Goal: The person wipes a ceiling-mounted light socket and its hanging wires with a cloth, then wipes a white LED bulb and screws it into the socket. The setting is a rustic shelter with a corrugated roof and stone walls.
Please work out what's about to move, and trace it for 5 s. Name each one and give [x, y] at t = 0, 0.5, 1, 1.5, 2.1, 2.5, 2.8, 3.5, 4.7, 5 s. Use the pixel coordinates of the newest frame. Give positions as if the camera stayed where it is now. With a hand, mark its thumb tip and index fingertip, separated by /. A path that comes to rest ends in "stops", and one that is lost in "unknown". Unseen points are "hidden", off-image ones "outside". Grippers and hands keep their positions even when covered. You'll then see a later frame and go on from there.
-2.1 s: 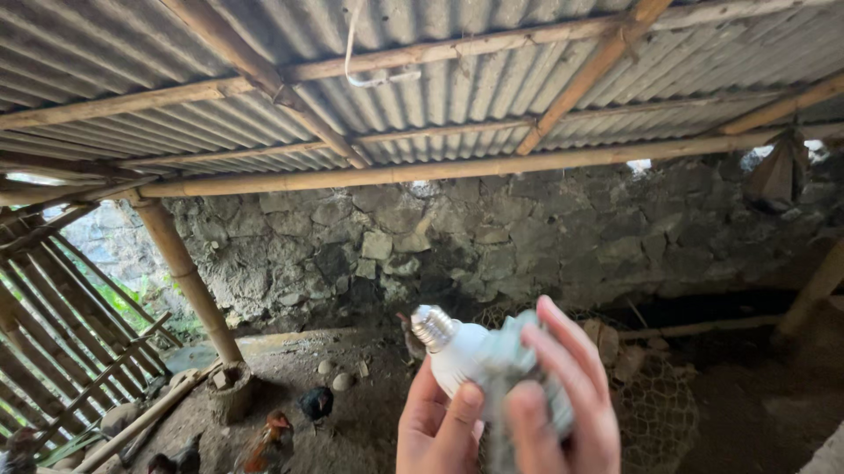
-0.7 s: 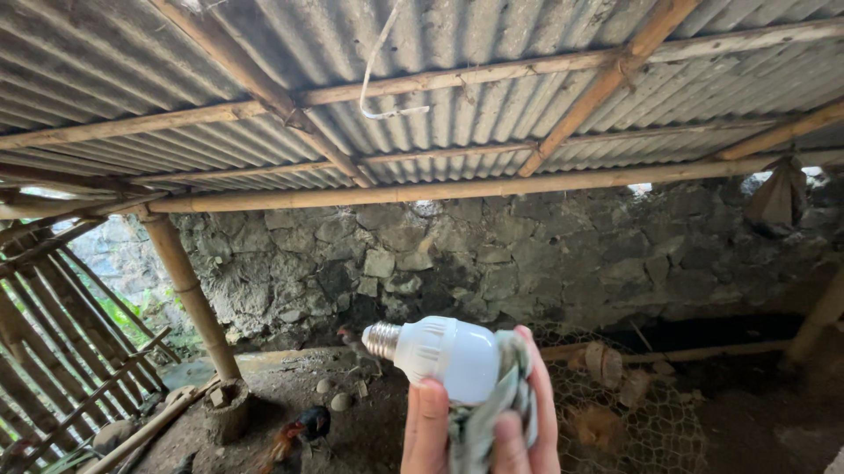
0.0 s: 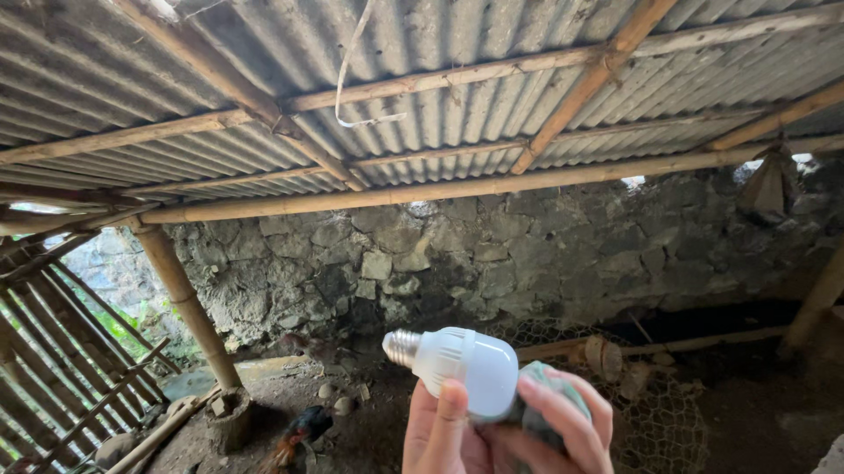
white LED bulb: [459, 367] [451, 362] [427, 364] [446, 366] [439, 365] [445, 369] [433, 371] [455, 350] [458, 325] [461, 325]
gray-green striped cloth: [551, 406] [542, 394] [488, 373] [505, 382] [506, 382] [504, 395] [491, 394] [510, 373] [519, 363] [522, 354]
left hand: [451, 387]/[452, 347] [449, 389]/[438, 336] [432, 394]/[411, 341] [430, 389]/[424, 333] [440, 392]/[428, 329] [430, 388]/[420, 333] [408, 388]/[402, 335] [457, 373]/[446, 316] [468, 338]/[452, 298] [440, 330]/[454, 295]
right hand: [489, 425]/[492, 421] [491, 418]/[491, 402] [465, 361]/[449, 345] [483, 341]/[463, 326] [478, 368]/[469, 349] [489, 356]/[476, 338] [477, 366]/[464, 345] [497, 328]/[477, 317] [501, 330]/[495, 307] [505, 321]/[496, 299]

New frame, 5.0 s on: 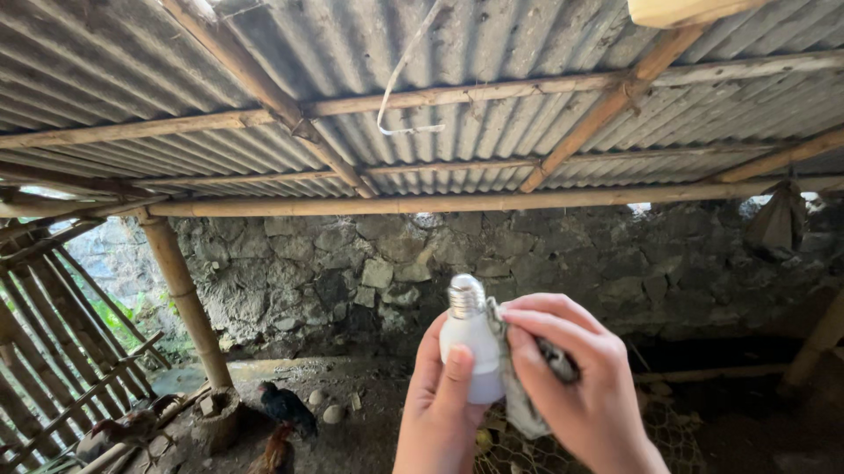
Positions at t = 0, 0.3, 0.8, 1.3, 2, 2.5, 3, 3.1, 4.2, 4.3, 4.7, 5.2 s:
white LED bulb: [472, 341] [462, 341] [450, 332] [462, 333] [465, 329] [473, 336] [455, 321] [453, 323] [464, 323] [452, 326] [452, 328] [433, 348]
gray-green striped cloth: [535, 371] [534, 366] [519, 379] [532, 365] [541, 378] [556, 379] [528, 372] [528, 374] [544, 357] [539, 371] [552, 351] [525, 345]
left hand: [452, 344]/[464, 311] [438, 343]/[446, 306] [435, 341]/[439, 308] [437, 339]/[459, 307] [470, 343]/[457, 307] [459, 339]/[466, 311] [450, 333]/[443, 296] [445, 333]/[439, 297] [449, 326]/[443, 290] [445, 331]/[437, 294] [428, 325]/[440, 298] [411, 346]/[428, 314]
right hand: [518, 338]/[510, 316] [520, 337]/[513, 314] [493, 368]/[486, 347] [502, 349]/[496, 326] [508, 366]/[504, 341] [529, 365]/[527, 344] [486, 356]/[482, 327] [491, 360]/[484, 333] [519, 341]/[512, 320] [500, 354]/[498, 328] [527, 323]/[520, 301] [500, 316]/[496, 298]

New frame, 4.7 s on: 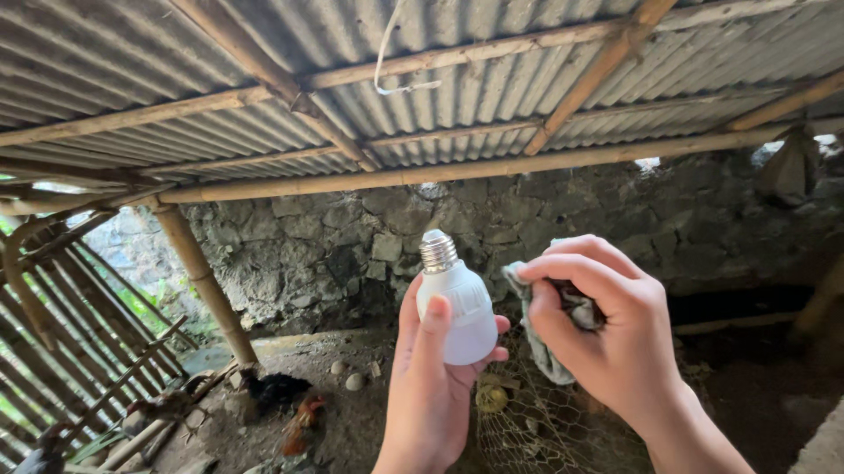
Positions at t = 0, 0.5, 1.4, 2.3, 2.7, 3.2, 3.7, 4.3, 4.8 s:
white LED bulb: [455, 302] [437, 322] [438, 296] [446, 302] stops
gray-green striped cloth: [554, 320] [527, 315] [495, 320] [532, 316] [534, 352] [537, 355] [543, 322] [522, 308] [513, 310]
left hand: [429, 300]/[441, 272] [413, 321]/[431, 289] [413, 306]/[440, 270] [411, 299]/[450, 280] [429, 308]/[436, 271] [437, 312]/[431, 274] [414, 303]/[433, 278] [407, 301]/[435, 280] [423, 306]/[440, 276]
right hand: [528, 292]/[520, 271] [501, 288]/[495, 270] [458, 339]/[462, 313] [519, 278]/[517, 267] [494, 317]/[492, 299] [491, 315]/[493, 314] [517, 286]/[513, 270] [489, 297]/[485, 281] [491, 309]/[477, 295]

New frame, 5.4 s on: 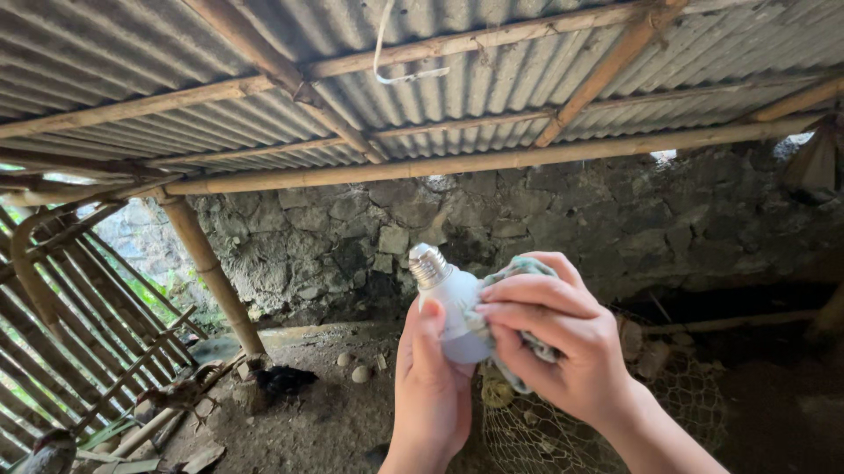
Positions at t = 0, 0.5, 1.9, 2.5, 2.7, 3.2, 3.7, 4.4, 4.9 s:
white LED bulb: [454, 304] [453, 303] [475, 287] [462, 292] [453, 294] [438, 300] [460, 299] [459, 305] [440, 306]
gray-green striped cloth: [516, 324] [517, 320] [541, 297] [510, 323] [503, 328] [529, 312] [516, 327] [517, 333] [489, 341]
left hand: [423, 306]/[453, 282] [450, 306]/[445, 281] [478, 298]/[465, 268] [468, 304]/[460, 268] [460, 305]/[453, 270] [455, 312]/[432, 282] [465, 317]/[448, 272] [444, 318]/[447, 276] [447, 320]/[439, 278]
right hand: [493, 321]/[486, 310] [506, 321]/[512, 293] [555, 251]/[536, 240] [512, 294]/[499, 269] [503, 311]/[493, 279] [527, 265]/[503, 249] [503, 271]/[483, 263] [504, 288]/[487, 274] [482, 314]/[470, 282]

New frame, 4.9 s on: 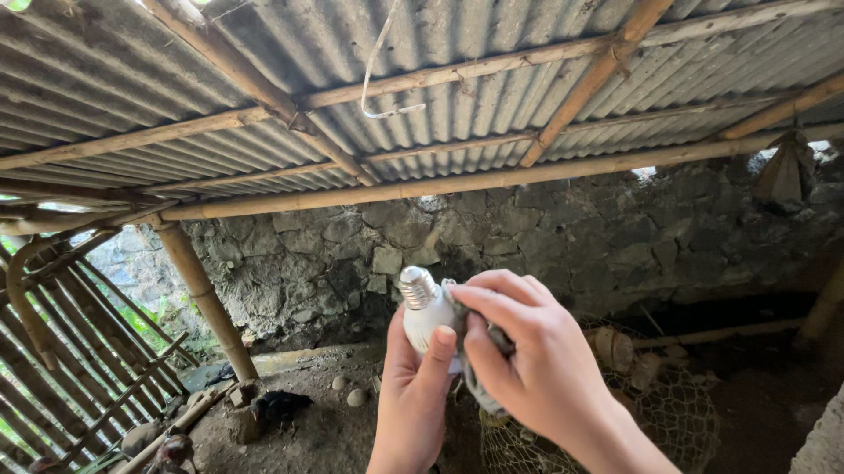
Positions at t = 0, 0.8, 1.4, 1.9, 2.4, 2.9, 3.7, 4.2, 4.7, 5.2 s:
white LED bulb: [433, 319] [402, 316] [415, 300] [429, 309] [444, 309] [442, 290] [437, 286] [474, 316] [448, 285] [469, 303]
gray-green striped cloth: [480, 350] [532, 319] [460, 329] [474, 333] [501, 318] [493, 312] [479, 306] [518, 322] [495, 317] [527, 297]
left hand: [440, 332]/[430, 292] [349, 306]/[410, 289] [410, 315]/[449, 299] [407, 313]/[463, 295] [414, 309]/[454, 281] [454, 311]/[456, 286] [444, 303]/[440, 273] [493, 324]/[469, 287] [452, 291]/[459, 268] [454, 301]/[464, 276]
right hand: [472, 325]/[459, 295] [537, 277]/[518, 246] [422, 340]/[425, 317] [473, 335]/[478, 290] [518, 266]/[502, 259] [484, 299]/[487, 278] [476, 308]/[474, 277] [508, 258]/[485, 266] [485, 296]/[489, 277] [520, 249]/[508, 247]

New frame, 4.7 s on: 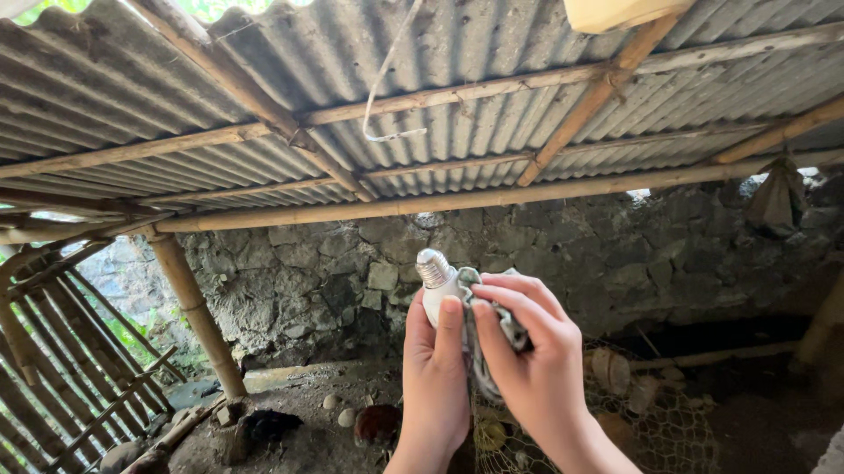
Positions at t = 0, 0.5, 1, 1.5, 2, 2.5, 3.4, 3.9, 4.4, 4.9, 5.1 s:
white LED bulb: [442, 298] [462, 316] [473, 306] [485, 310] [497, 327] [514, 295] [623, 269] [643, 237] [669, 222] [677, 205] [681, 210]
gray-green striped cloth: [488, 329] [519, 311] [524, 331] [535, 342] [561, 352] [607, 414] [622, 402] [648, 399] [662, 405] [672, 407] [657, 405]
left hand: [446, 304]/[453, 282] [448, 314]/[458, 290] [481, 316]/[471, 286] [490, 315]/[479, 289] [505, 334]/[496, 298] [486, 289]/[520, 273] [664, 271]/[634, 237] [674, 11]/[644, 70] [710, 22]/[698, 62] [674, 84]/[670, 83] [694, 212]/[683, 165]
right hand: [479, 309]/[483, 290] [512, 264]/[501, 262] [509, 287]/[502, 283] [521, 305]/[515, 290] [559, 292]/[544, 262] [608, 330]/[584, 325] [669, 316]/[596, 284] [720, 286]/[607, 264] [746, 271]/[637, 237] [784, 257]/[631, 226] [770, 248]/[619, 224]

